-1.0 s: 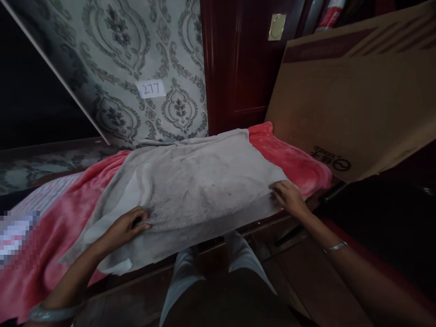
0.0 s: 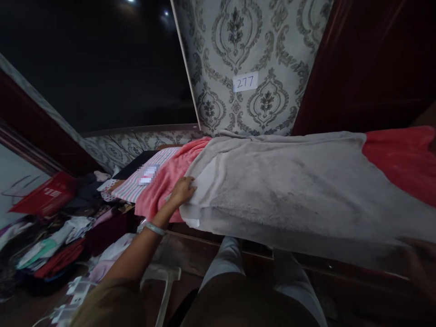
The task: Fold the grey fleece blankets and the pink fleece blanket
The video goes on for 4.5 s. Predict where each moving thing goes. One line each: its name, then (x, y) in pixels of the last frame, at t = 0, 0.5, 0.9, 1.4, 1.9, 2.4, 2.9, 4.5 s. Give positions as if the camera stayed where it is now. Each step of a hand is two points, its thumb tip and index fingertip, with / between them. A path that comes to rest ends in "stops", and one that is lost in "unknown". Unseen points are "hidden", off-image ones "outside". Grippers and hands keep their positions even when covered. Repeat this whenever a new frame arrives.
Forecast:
grey fleece blanket with pale stripe and white tag: (290, 191) (291, 192) (285, 191) (277, 188) (285, 164) (288, 159) (291, 155) (265, 170)
left hand: (195, 188)/(195, 182) (187, 185)/(186, 184) (211, 205)/(211, 194) (211, 186)/(212, 184) (201, 115)/(198, 104) unknown
right hand: (400, 247)/(398, 245) (401, 246)/(398, 246) (400, 244)/(398, 239) (413, 233)/(404, 227) outside unknown

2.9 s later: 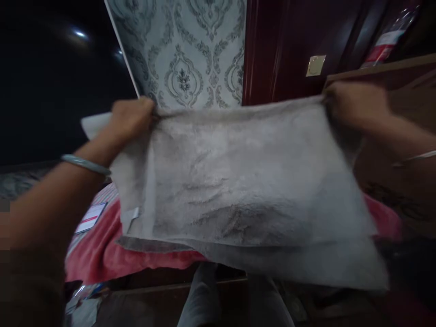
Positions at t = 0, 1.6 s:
grey fleece blanket with pale stripe and white tag: (238, 177) (224, 192)
left hand: (155, 112)/(146, 110) (152, 211)/(147, 219)

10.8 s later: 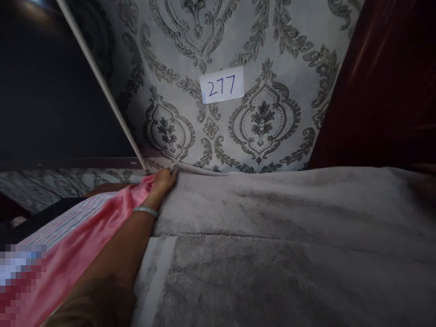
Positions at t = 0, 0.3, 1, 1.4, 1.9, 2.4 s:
left hand: (175, 172)/(172, 174) (172, 171)/(172, 174) (211, 180)/(211, 175) (206, 182)/(203, 182) (194, 179)/(193, 177) (188, 177)/(190, 178)

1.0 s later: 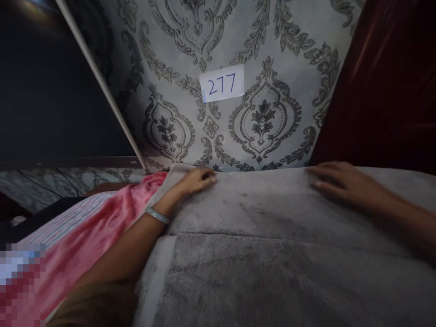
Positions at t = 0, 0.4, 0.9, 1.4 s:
left hand: (211, 179)/(211, 174) (206, 181)/(203, 181) (194, 178)/(192, 177) (188, 177)/(189, 177)
right hand: (318, 180)/(309, 170) (319, 184)/(313, 177) (352, 175)/(357, 179) (356, 176)/(359, 180)

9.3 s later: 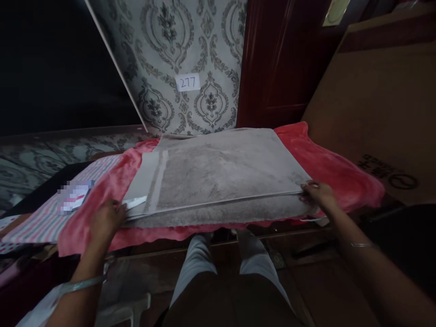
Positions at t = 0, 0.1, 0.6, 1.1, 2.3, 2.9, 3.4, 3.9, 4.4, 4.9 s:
left hand: (127, 204)/(120, 206) (138, 197)/(135, 197) (175, 197)/(175, 184) (164, 194)/(164, 188) (188, 148)/(189, 149) (189, 150)/(188, 151) (180, 151)/(176, 154) (165, 153)/(163, 158) (191, 161)/(193, 154) (206, 201)/(209, 190)
right hand: (300, 185)/(306, 180) (301, 183)/(301, 178) (256, 186)/(255, 177) (257, 186)/(254, 177) (229, 144)/(227, 145) (229, 145)/(228, 144) (240, 145)/(241, 146) (256, 141)/(259, 144) (247, 158)/(244, 149) (259, 189)/(254, 181)

